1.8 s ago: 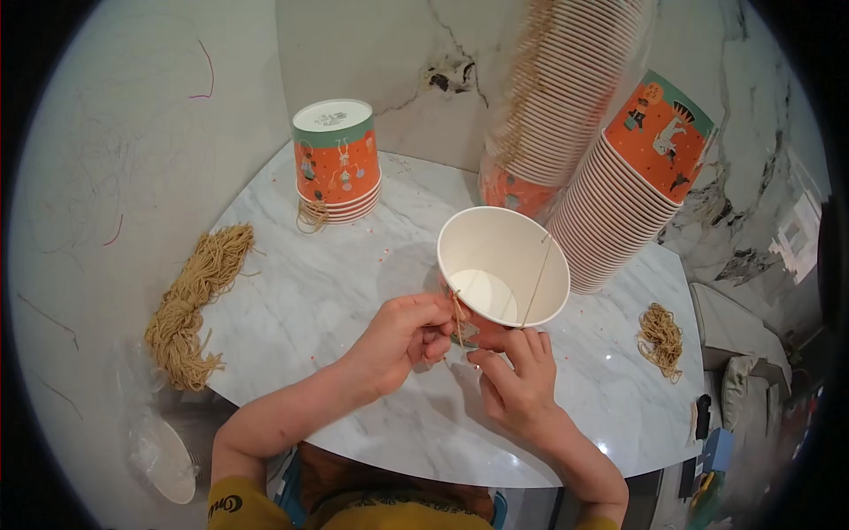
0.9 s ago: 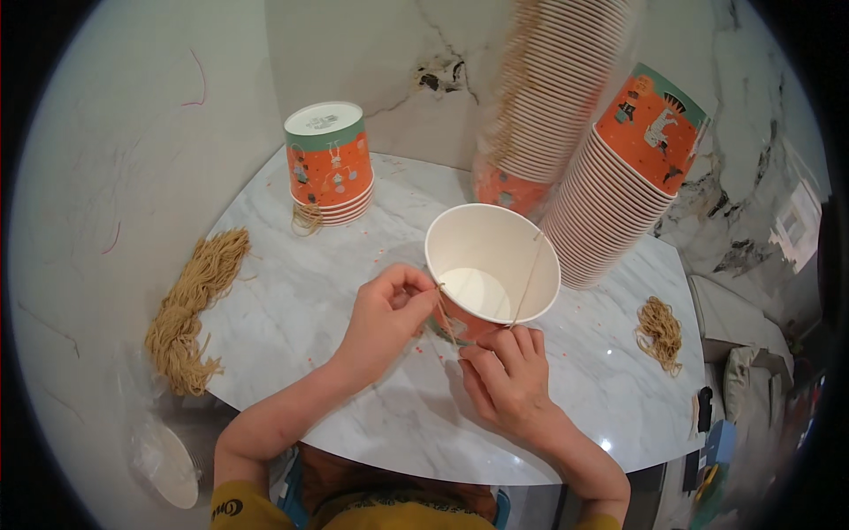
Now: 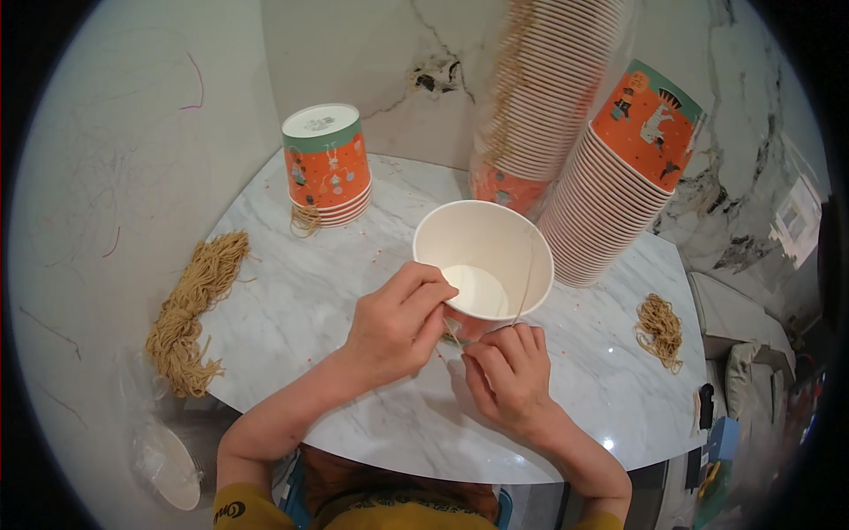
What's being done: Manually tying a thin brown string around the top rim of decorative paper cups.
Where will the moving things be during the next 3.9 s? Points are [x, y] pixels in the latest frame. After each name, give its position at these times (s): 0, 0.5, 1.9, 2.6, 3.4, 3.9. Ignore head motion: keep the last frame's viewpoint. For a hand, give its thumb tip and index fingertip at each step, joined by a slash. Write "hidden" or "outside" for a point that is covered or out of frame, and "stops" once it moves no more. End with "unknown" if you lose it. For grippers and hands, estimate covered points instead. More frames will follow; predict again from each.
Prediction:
orange Halloween paper bucket: [480, 270] [464, 258] [489, 229] [482, 241] stops
thin brown string: [452, 335] [468, 311] [468, 275] hidden hidden hidden
left hand: [436, 308]/[449, 292] [402, 280]/[409, 270] [405, 279]/[417, 265] [422, 287]/[425, 273] [427, 295]/[433, 282] [428, 294]/[433, 283]
right hand: [470, 360]/[473, 353] [517, 321]/[519, 313] [530, 300]/[537, 300] [516, 314]/[519, 309] [535, 301]/[544, 293] [521, 308]/[529, 304]

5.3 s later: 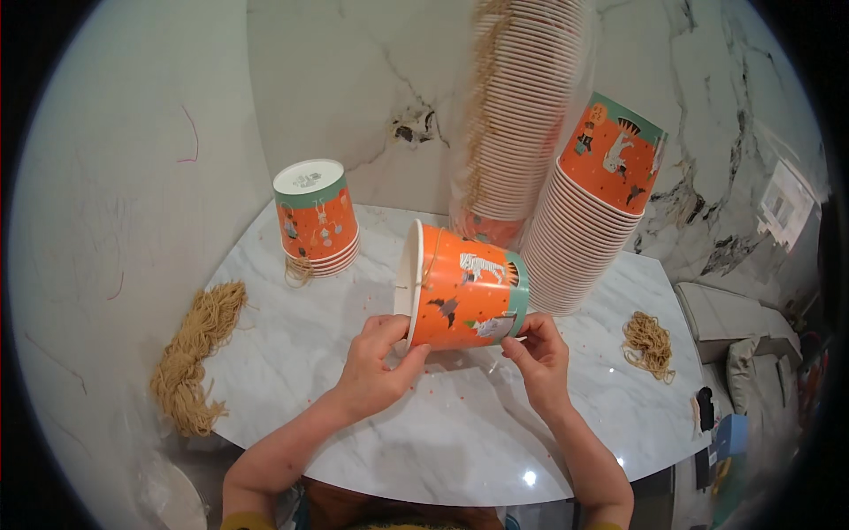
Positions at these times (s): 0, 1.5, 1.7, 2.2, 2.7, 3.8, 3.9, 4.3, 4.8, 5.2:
orange Halloween paper bucket: [464, 288] [465, 298] [466, 309] [483, 302] [459, 276] [390, 251] [384, 252] [411, 245] [496, 260] [521, 313]
thin brown string: [419, 284] [472, 308] [465, 300] [453, 219] hidden [458, 327] [453, 332] [479, 324] [454, 322] [436, 320]
left hand: [422, 353]/[425, 334] [421, 350]/[427, 336] [417, 345]/[424, 334] [414, 284]/[426, 277] [385, 257]/[410, 245] [331, 250]/[353, 242] [326, 250]/[354, 241] [351, 264]/[368, 253] [403, 302]/[421, 297] [412, 250]/[439, 277]
right hand: [505, 341]/[514, 330] [522, 300]/[513, 275] [519, 297]/[505, 277] [568, 243]/[547, 248] [550, 257]/[516, 264] [475, 288]/[449, 299] [472, 289]/[446, 298] [498, 282]/[476, 286] [539, 273]/[519, 261] [552, 270]/[528, 250]

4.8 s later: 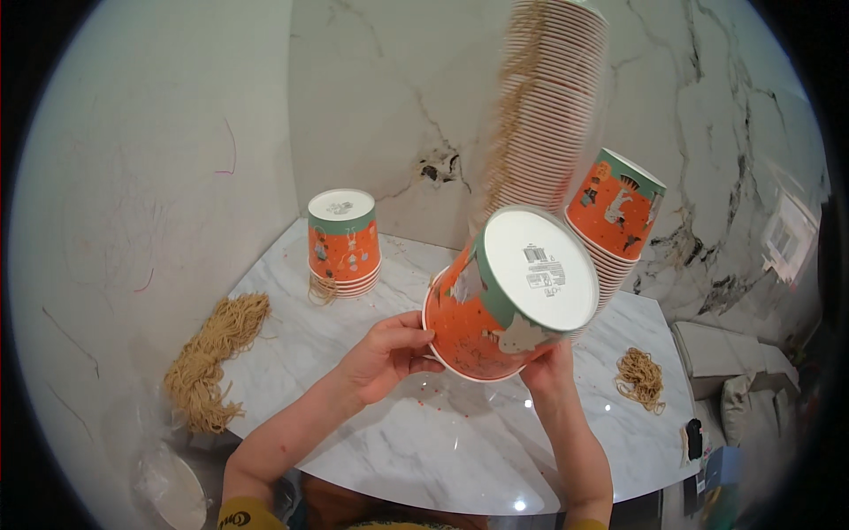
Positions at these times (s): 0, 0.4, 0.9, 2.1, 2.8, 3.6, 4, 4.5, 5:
orange Halloween paper bucket: [508, 295] [526, 344] [481, 271] [572, 278] [500, 311] [475, 251] [466, 261] [451, 281] [458, 267]
thin brown string: [467, 347] [451, 345] [433, 342] [494, 353] hidden hidden [488, 354] [444, 304] [442, 299]
left hand: [427, 326]/[441, 324] [439, 282]/[458, 307] [400, 261]/[431, 253] [496, 308]/[512, 325] [424, 287]/[433, 287] [449, 306]/[419, 264] [373, 271]/[424, 268] [389, 269]/[418, 293] [450, 320]/[397, 253]
right hand: [544, 309]/[528, 298] [556, 307]/[536, 288] [538, 293]/[529, 288] [562, 314]/[533, 306] [543, 316]/[533, 314] [514, 322]/[503, 327] [477, 340]/[475, 330] [499, 335]/[497, 329] [464, 347]/[470, 347]

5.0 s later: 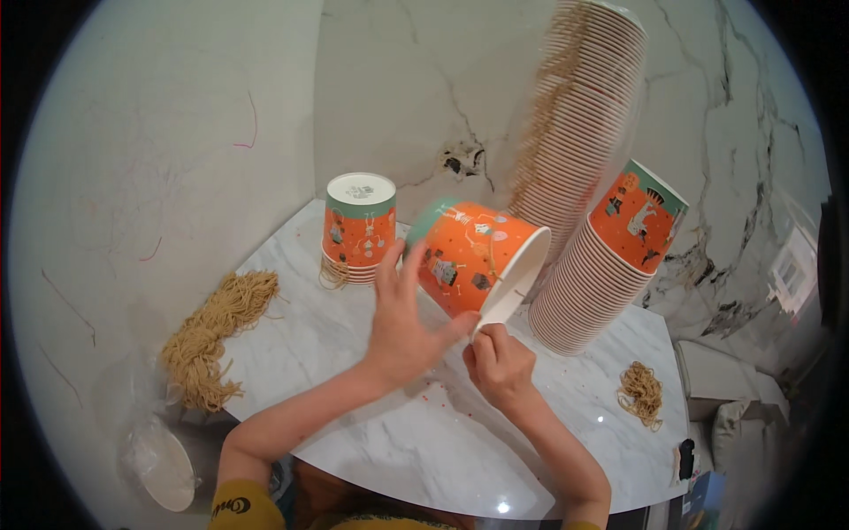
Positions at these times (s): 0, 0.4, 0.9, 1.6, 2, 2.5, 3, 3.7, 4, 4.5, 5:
orange Halloween paper bucket: [478, 262] [455, 259] [436, 253] [459, 234] [480, 236] [488, 222] [529, 226] [491, 243] [505, 251] [438, 283] [376, 193]
thin brown string: [458, 294] [457, 290] [456, 285] [446, 260] [480, 310] [509, 319] [545, 316] [481, 290] [468, 293] [452, 358] [405, 301]
left hand: [465, 316]/[418, 243] [425, 284]/[438, 237] [390, 272]/[414, 243] [413, 256]/[419, 213] [437, 267]/[464, 235] [460, 261]/[490, 282] [438, 252]/[431, 256] [450, 259]/[476, 255] [392, 213]/[415, 210] [390, 310]/[386, 261] [358, 260]/[316, 168]
right hand: [474, 344]/[481, 345] [435, 356]/[437, 342] [497, 291]/[497, 275] [469, 335]/[472, 320] [542, 273]/[522, 276] [563, 265]/[554, 261] [592, 272]/[582, 268] [551, 279]/[537, 276] [569, 293]/[556, 286] [496, 310]/[499, 276] [416, 247]/[426, 215]

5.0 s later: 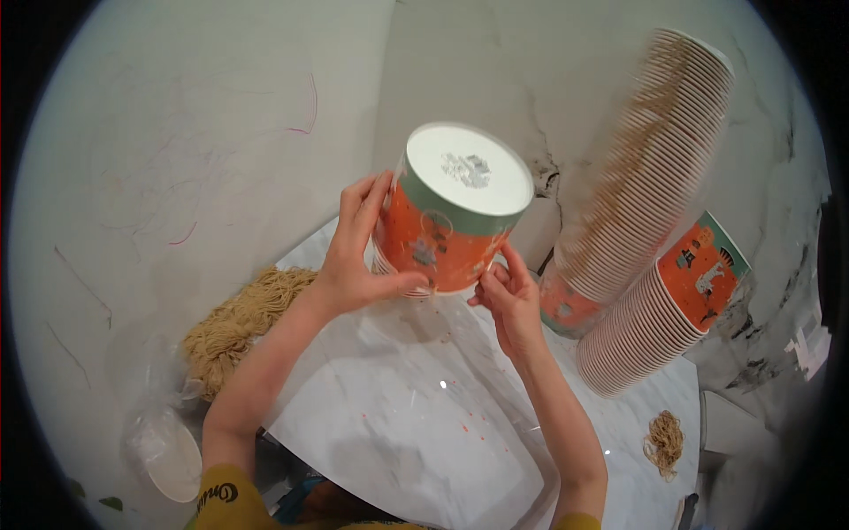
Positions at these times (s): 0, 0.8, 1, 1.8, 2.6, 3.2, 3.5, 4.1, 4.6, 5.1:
orange Halloween paper bucket: [450, 209] [433, 173] [429, 182] [424, 207] [420, 220] stops
thin brown string: [464, 329] [405, 233] [400, 246] [396, 269] [390, 277] stops
left hand: [423, 283]/[388, 173] [410, 178]/[394, 147] [407, 183]/[393, 153] [403, 214]/[391, 183] [402, 231]/[385, 201] [397, 231]/[384, 204] [394, 233]/[383, 210] [381, 229]/[382, 223] [365, 228]/[365, 235] [376, 223]/[354, 200]
right hand: [482, 273]/[494, 237] [459, 224]/[471, 203] [452, 234]/[466, 214] [446, 258]/[466, 234] [443, 265]/[460, 243] [449, 267]/[459, 253] [447, 282]/[453, 263] [440, 290]/[453, 265] [447, 299]/[453, 275] [474, 352]/[467, 348]

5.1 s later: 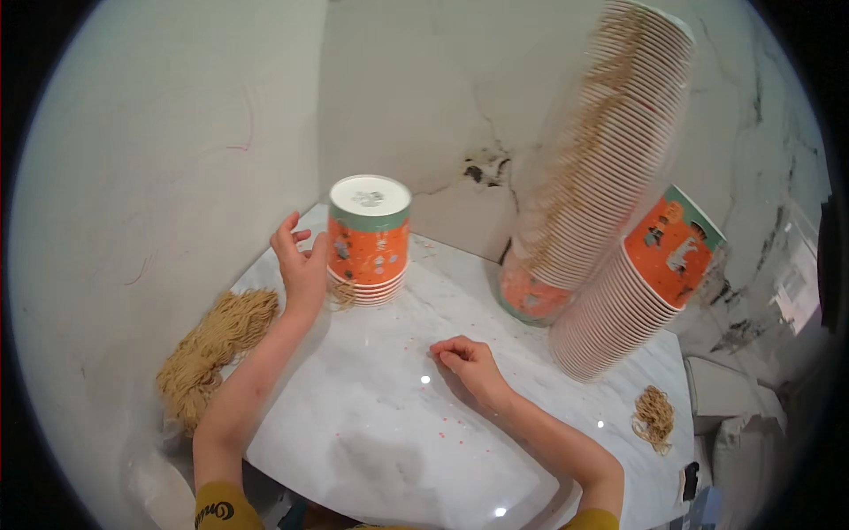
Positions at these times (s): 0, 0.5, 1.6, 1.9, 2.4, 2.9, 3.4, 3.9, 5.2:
orange Halloween paper bucket: [673, 246] [673, 246] [669, 246] [674, 247] [673, 245] [721, 207] [739, 257] [715, 272] [499, 366]
left hand: [322, 236]/[297, 215] [478, 476]/[485, 475] outside [511, 502]/[516, 481] [623, 323]/[645, 300] [627, 316]/[643, 297] [623, 325]/[641, 300] [617, 361]/[636, 334] [461, 398]/[466, 377]
right hand: [440, 355]/[432, 351] [618, 353]/[610, 345] [711, 238]/[709, 239] [715, 234]/[712, 234] [716, 235]/[713, 233] [768, 218]/[763, 214] [782, 296]/[780, 283] [745, 332]/[745, 322] [537, 402]/[536, 404]

